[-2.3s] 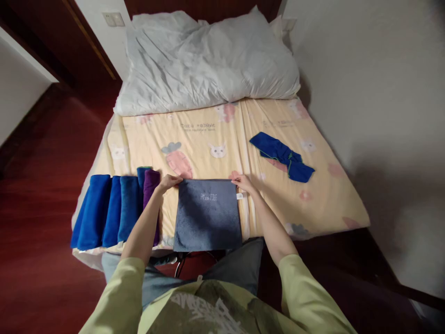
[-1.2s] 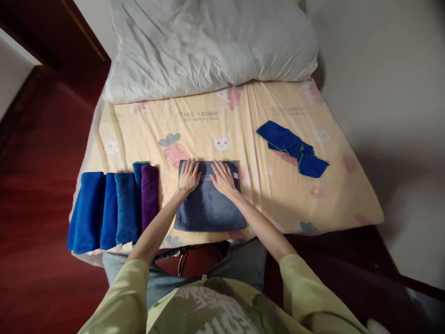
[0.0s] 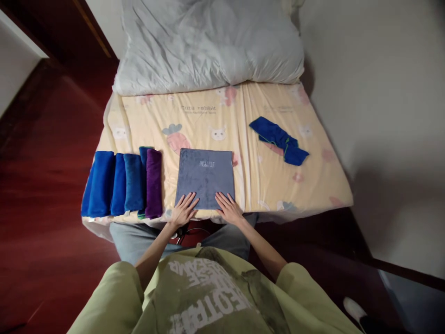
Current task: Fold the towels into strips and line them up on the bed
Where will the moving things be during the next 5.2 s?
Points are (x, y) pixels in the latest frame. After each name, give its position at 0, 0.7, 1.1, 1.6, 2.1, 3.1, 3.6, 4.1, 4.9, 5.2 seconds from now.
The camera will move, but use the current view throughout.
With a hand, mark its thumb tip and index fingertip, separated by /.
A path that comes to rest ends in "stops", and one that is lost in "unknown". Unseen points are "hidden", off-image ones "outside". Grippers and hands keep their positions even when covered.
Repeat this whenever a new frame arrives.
gray towel with white logo: (206, 179) (206, 179) (206, 183) (207, 186) (208, 180) (207, 179) (207, 179) (207, 179) (206, 191) (206, 186)
left hand: (196, 211)/(199, 199) (179, 206)/(186, 199) (176, 213)/(185, 208) (177, 213)/(184, 209) (178, 199)/(179, 197) (180, 192)/(180, 193) (180, 195)/(181, 192) (183, 207)/(186, 195) (175, 214)/(183, 207) (177, 203)/(178, 200)
right hand: (218, 209)/(215, 196) (233, 207)/(224, 200) (237, 211)/(228, 208) (238, 212)/(229, 211) (237, 198)/(235, 196) (235, 193)/(235, 195) (235, 197)/(231, 192) (234, 204)/(228, 194) (240, 214)/(229, 206) (235, 201)/(233, 199)

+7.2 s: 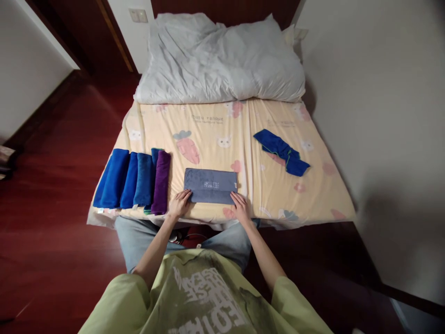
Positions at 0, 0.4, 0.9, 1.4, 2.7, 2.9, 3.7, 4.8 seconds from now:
gray towel with white logo: (211, 186) (210, 194) (210, 195) (210, 195) (211, 193) (210, 191) (211, 189) (166, 177)
left hand: (187, 202)/(192, 193) (180, 208)/(190, 201) (183, 205)/(183, 201) (183, 197)/(182, 195) (183, 201)/(188, 193) (184, 192)/(184, 187) (187, 188)/(191, 185) (170, 159)/(172, 162)
right hand: (235, 205)/(230, 194) (238, 214)/(230, 204) (237, 208)/(236, 205) (234, 199)/(238, 205) (237, 204)/(233, 197) (236, 198)/(236, 193) (235, 193)/(231, 190) (168, 210)/(167, 206)

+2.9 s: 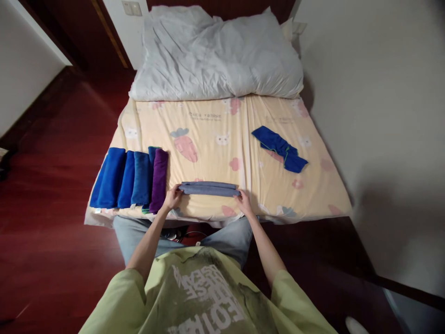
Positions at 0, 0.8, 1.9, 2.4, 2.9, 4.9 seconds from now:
gray towel with white logo: (209, 189) (209, 187) (168, 182) (164, 180) (163, 182) (126, 312)
blue towel with green trim: (280, 148) (280, 148) (280, 148) (280, 148) (280, 148) (290, 143)
left hand: (182, 190)/(183, 186) (186, 186)/(189, 184) (168, 157)/(170, 161) (163, 156)/(168, 159) (180, 166)/(186, 161) (246, 199)/(250, 205)
right hand: (235, 195)/(235, 191) (234, 191)/(230, 188) (167, 208)/(166, 205) (157, 207)/(158, 203) (165, 206)/(164, 200) (343, 137)/(336, 138)

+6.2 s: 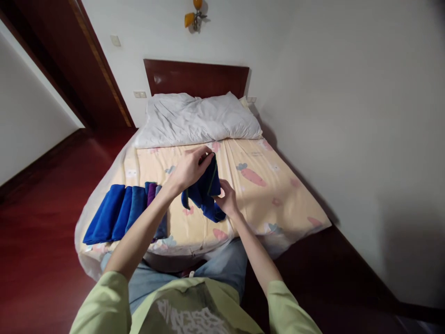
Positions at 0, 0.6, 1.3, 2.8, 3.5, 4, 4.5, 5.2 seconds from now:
blue towel with green trim: (204, 188) (206, 202) (180, 184) (236, 187) (222, 201) (221, 204) (221, 200) (221, 200)
left hand: (213, 155)/(212, 157) (203, 183)/(214, 179) (163, 145)/(171, 144) (157, 153)/(157, 153) (183, 174)/(181, 176) (185, 174)/(184, 176) (201, 182)/(197, 176) (199, 197)/(195, 189)
right hand: (214, 194)/(213, 184) (208, 181)/(209, 187) (227, 218)/(226, 219) unknown

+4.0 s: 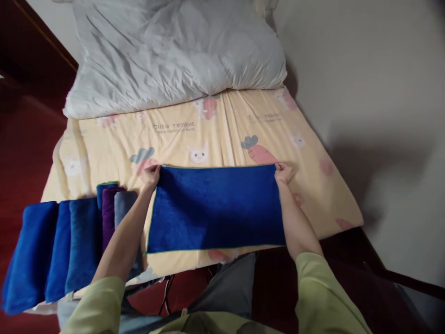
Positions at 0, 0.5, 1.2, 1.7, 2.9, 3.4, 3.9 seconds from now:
left hand: (159, 166)/(158, 167) (185, 182)/(177, 170) (183, 210)/(176, 195) (173, 230)/(163, 217) (196, 267)/(199, 249) (195, 269)/(198, 250) (197, 239)/(199, 233)

